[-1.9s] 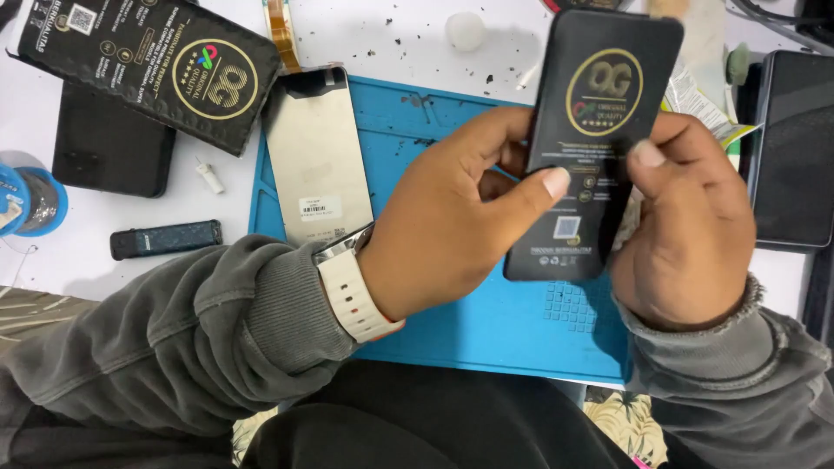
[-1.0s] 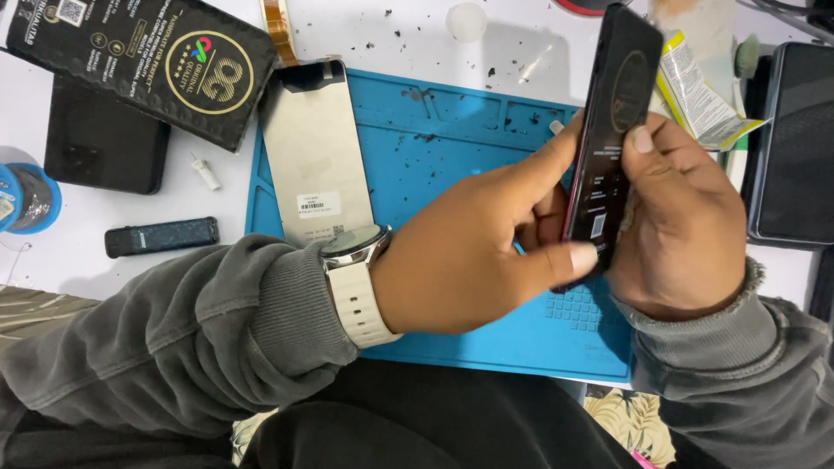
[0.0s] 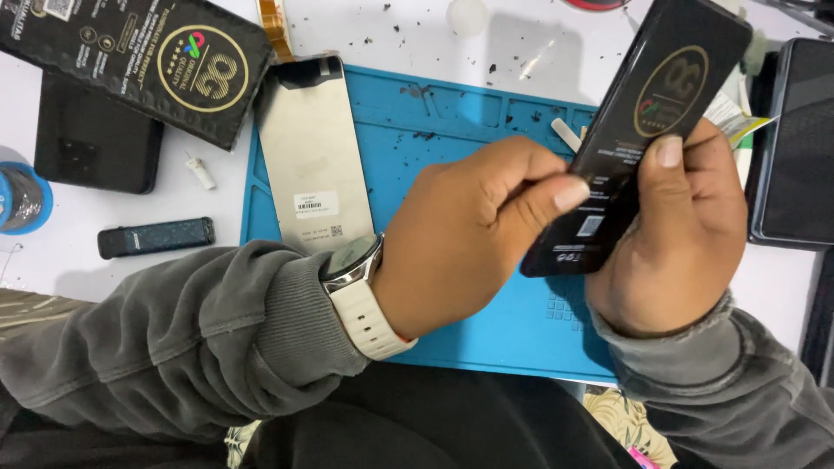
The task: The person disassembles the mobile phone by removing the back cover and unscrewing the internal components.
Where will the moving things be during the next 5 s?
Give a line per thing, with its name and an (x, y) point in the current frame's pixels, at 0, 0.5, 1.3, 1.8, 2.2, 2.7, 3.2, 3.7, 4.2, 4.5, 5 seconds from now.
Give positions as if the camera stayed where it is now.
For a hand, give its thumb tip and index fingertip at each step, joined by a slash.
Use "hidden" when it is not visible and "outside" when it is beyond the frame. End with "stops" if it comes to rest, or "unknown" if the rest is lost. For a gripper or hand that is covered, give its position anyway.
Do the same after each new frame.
phone with black OG screen film: (636, 137) (616, 143) (658, 127) (564, 186) (585, 155) (533, 157) (548, 183) (545, 202) (599, 154) (575, 140) (576, 136)
crumpled white tissue: hidden hidden hidden hidden hidden (603, 209) (620, 207) (639, 206) (665, 169) (639, 234) (629, 232)
left hand: (572, 187)/(556, 205) (561, 162)/(539, 193) (574, 265)/(608, 125) (531, 106)/(521, 164) (565, 142)/(560, 90) (560, 149)/(529, 97) (552, 195)/(545, 120) (587, 179)/(571, 160) (589, 217)/(587, 162) (581, 189)/(572, 144) (572, 197)/(593, 146)
right hand: (669, 145)/(645, 123) (651, 153)/(638, 125) (707, 116)/(658, 105) (602, 167)/(569, 137) (630, 139)/(613, 117) (579, 173)/(578, 160) (618, 147)/(635, 95) (663, 137)/(664, 76) (674, 106)/(671, 62) (616, 140)/(638, 53) (596, 151)/(626, 49)

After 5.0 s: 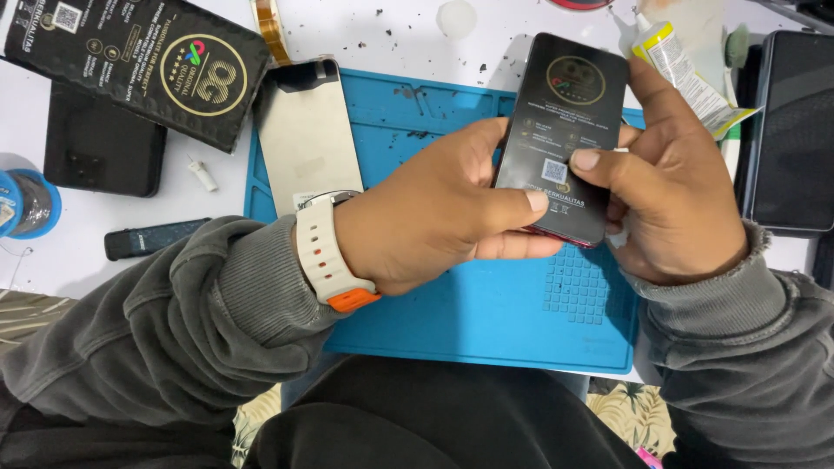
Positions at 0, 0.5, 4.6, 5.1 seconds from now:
light blue smartphone: (798, 130) (798, 130) (746, 113) (778, 97)
crumpled white tissue: (618, 232) (598, 235) hidden hidden
left hand: (556, 199)/(578, 150) (552, 214)/(546, 138) unknown
right hand: (581, 155)/(608, 56) (563, 153)/(572, 89) (689, 138)/(773, 105) (724, 123)/(813, 84)

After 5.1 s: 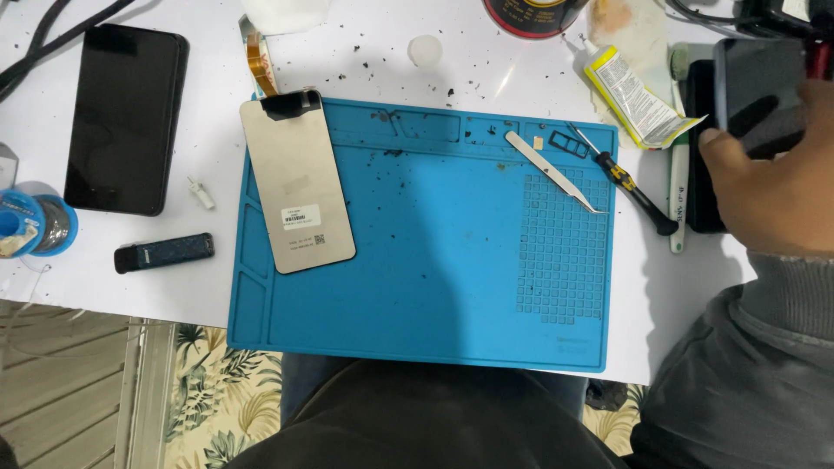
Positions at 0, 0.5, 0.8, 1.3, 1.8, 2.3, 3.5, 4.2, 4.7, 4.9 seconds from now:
light blue smartphone: (760, 102) (520, 165) (503, 171) (493, 153) (523, 162) (530, 176) (517, 190) (536, 187) (474, 190) (475, 195)
light blue back cover: hidden hidden hidden hidden hidden hidden hidden (534, 187) (474, 190) (475, 195)
crumpled white tissue: hidden (561, 227) (544, 227) (705, 54) (670, 19) stops
right hand: (716, 128)/(794, 89) (502, 222)/(557, 132) (483, 218)/(530, 139) (715, 85)/(766, 19) (559, 192)/(547, 133) (555, 216)/(542, 139) (509, 239)/(475, 185) (550, 225)/(484, 201) (665, 160)/(658, 149) (650, 174)/(666, 119)

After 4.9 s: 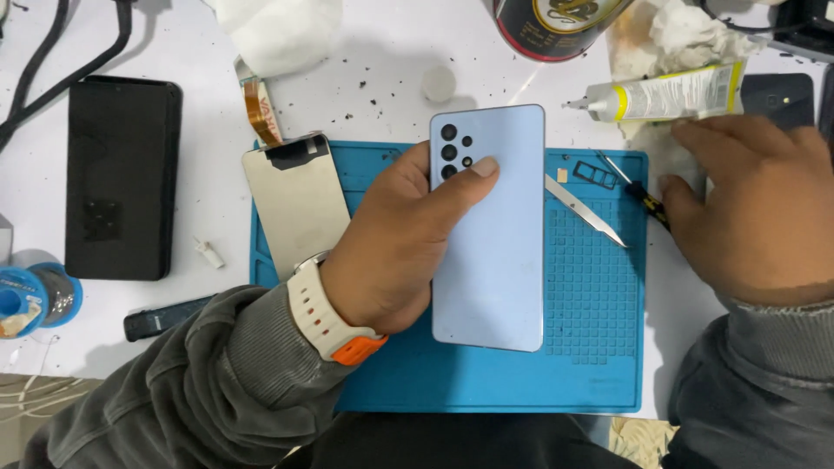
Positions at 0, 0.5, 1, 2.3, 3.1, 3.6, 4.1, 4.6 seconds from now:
light blue smartphone: (487, 227) (494, 225) (495, 228) (515, 259) (517, 245) (521, 240) (522, 245) (527, 267)
light blue back cover: (487, 227) (494, 225) (495, 228) (515, 259) (517, 245) (521, 240) (522, 245) (527, 267)
stained thin plastic pry sheet: (652, 72) (668, 53) (747, 103) (634, 260) (684, 283) (669, 280) (667, 280) (695, 272)
yellow and white glue tube: (667, 96) (714, 58) hidden (718, 50) stops
left hand: (490, 163)/(504, 150) (499, 164)/(509, 148) (501, 167)/(489, 145) (557, 224)/(539, 190) (535, 216)/(526, 157) (537, 222)/(530, 159) (540, 225)/(535, 164) (548, 249)/(544, 199)
right hand: (667, 179)/(684, 121) (737, 131)/(719, 100) (823, 147)/(825, 95) (548, 299)/(600, 136) (590, 207)/(588, 233) (581, 212)/(583, 242) (581, 211)/(584, 247) (607, 194)/(598, 226)

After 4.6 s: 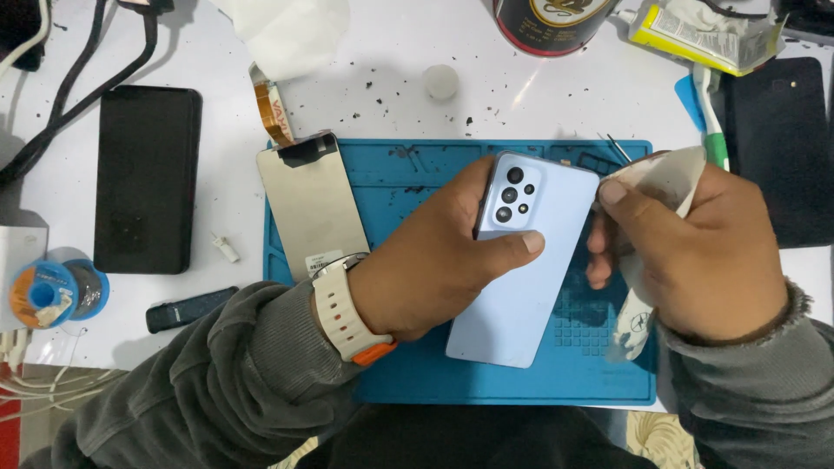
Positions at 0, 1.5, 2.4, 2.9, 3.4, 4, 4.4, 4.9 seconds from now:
light blue smartphone: (523, 257) (469, 175) (456, 168) (453, 146) (455, 122) (553, 141) (562, 191) (551, 182)
light blue back cover: (523, 257) (469, 175) (456, 168) (453, 146) (455, 122) (553, 141) (562, 191) (551, 182)
stained thin plastic pry sheet: (645, 224) (601, 256) (590, 262) (601, 246) (577, 255) (733, 176) (727, 171) (651, 207)
left hand: (541, 237)/(539, 191) (468, 148)/(449, 88) (451, 138)/(432, 85) (435, 131)/(403, 74) (460, 153)/(422, 86) (420, 117)/(465, 106) (524, 205)/(541, 186) (518, 203)/(511, 181)
right hand: (603, 184)/(595, 217) (560, 227)/(545, 216) (549, 241)/(530, 249) (564, 214)/(537, 204) (532, 226)/(530, 278) (668, 165)/(672, 163) (677, 152)/(665, 144) (617, 163)/(613, 166)

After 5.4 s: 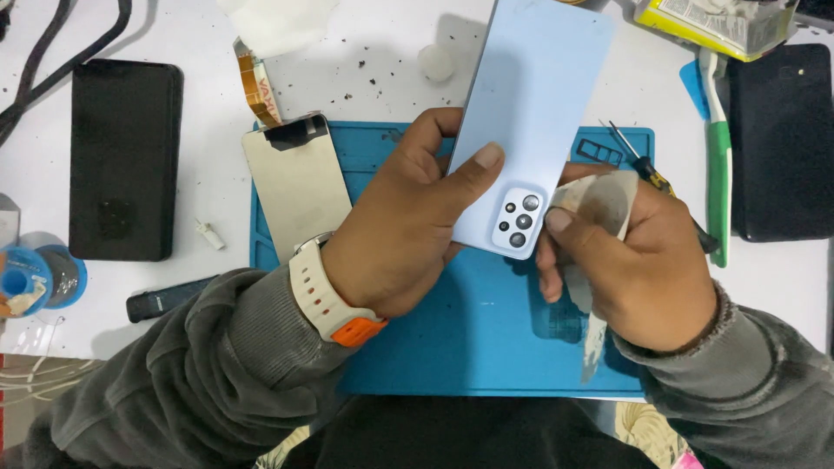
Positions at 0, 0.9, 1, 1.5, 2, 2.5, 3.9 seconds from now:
light blue smartphone: (532, 124) (473, 106) (469, 104) (467, 109) (497, 112) (542, 180) (512, 207)
light blue back cover: (532, 124) (473, 106) (469, 104) (467, 109) (441, 116) (471, 146) (461, 103)
stained thin plastic pry sheet: (593, 241) (585, 248) (588, 246) (574, 260) (541, 297) (620, 221) (725, 129)
left hand: (494, 152)/(495, 124) (471, 143)/(455, 101) (467, 142)/(451, 100) (471, 135)/(445, 91) (492, 144)/(469, 96) (481, 160)/(541, 172) (448, 113)/(469, 57)
right hand: (551, 211)/(530, 193) (551, 222)/(543, 167) (553, 220)/(559, 170) (536, 242)/(547, 195) (504, 324)/(488, 213) (586, 192)/(598, 132) (664, 137)/(755, 37)

